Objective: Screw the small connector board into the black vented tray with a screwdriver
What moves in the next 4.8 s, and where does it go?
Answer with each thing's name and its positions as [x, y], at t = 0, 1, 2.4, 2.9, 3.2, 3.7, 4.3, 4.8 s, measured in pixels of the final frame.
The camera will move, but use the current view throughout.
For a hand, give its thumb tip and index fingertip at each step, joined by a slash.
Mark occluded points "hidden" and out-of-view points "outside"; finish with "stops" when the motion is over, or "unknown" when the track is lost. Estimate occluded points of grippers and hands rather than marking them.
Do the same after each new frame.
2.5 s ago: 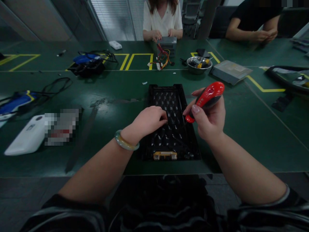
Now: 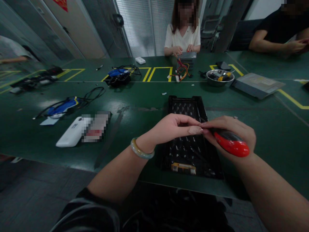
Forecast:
red and black screwdriver: [221, 137] [216, 144] [263, 118] [269, 129] [258, 138] [260, 139] [258, 135] [253, 141]
tiny screw: [200, 128] [199, 133] [202, 166] stops
left hand: [203, 132]/[205, 129] [201, 136]/[198, 134] [200, 169]/[202, 167] stops
right hand: [203, 133]/[202, 128] [199, 138]/[202, 136] [252, 110]/[243, 119] [278, 130]/[259, 137] [245, 157]/[235, 149] [254, 165]/[237, 150] [253, 157]/[236, 145] [271, 163]/[231, 146]

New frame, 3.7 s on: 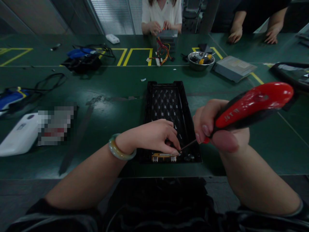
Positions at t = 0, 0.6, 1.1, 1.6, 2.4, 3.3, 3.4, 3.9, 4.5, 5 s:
red and black screwdriver: [232, 119] [230, 115] [224, 123] [214, 121] [211, 128] [206, 128] [206, 129] [212, 124] [232, 101] [210, 90]
left hand: [179, 156]/[181, 154] [179, 156]/[181, 156] [179, 156]/[180, 154] [178, 156]/[180, 153] [179, 159]/[182, 155] [180, 161]/[183, 155] [180, 162]/[184, 155] [182, 160]/[182, 155] [180, 160]/[182, 153] [162, 110]/[161, 113]
right hand: [223, 151]/[210, 134] [224, 142]/[210, 129] [242, 147]/[202, 131] [219, 149]/[192, 113] [212, 163]/[196, 114] [208, 148]/[186, 111] [207, 155]/[186, 112] [219, 139]/[199, 124] [238, 103]/[222, 97] [197, 97]/[205, 85]

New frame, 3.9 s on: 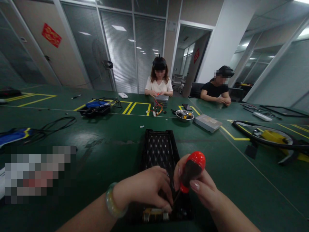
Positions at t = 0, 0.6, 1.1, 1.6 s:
red and black screwdriver: [188, 175] [197, 161] [187, 149] [164, 166]
left hand: [174, 215]/[174, 209] [172, 215]/[174, 207] [156, 158]/[155, 160] [147, 155]/[145, 140]
right hand: [192, 188]/[182, 175] [198, 163]/[193, 156] [180, 153]/[184, 146] [172, 164]/[158, 164]

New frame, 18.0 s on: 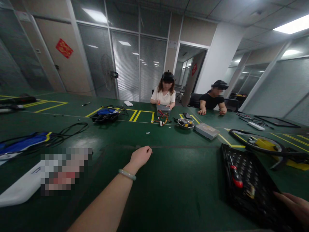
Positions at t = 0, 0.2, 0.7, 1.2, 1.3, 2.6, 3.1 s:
red and black screwdriver: [235, 174] [214, 172] [158, 168] stops
black vented tray: [251, 182] [232, 183] [169, 173] stops
small connector board: [251, 191] [229, 188] [169, 182] [168, 180] [168, 180] hidden [168, 180]
left hand: [150, 150]/[151, 153] [150, 150]/[151, 153] [153, 144]/[151, 142] [153, 150]/[151, 142] [153, 150]/[151, 142] [154, 148]/[151, 140] [171, 196]/[172, 175]
right hand: [278, 191]/[276, 195] [251, 187]/[249, 195] [185, 171]/[189, 183] [181, 186]/[182, 188] [178, 195]/[181, 196] [167, 183]/[166, 184] [171, 158]/[170, 158]

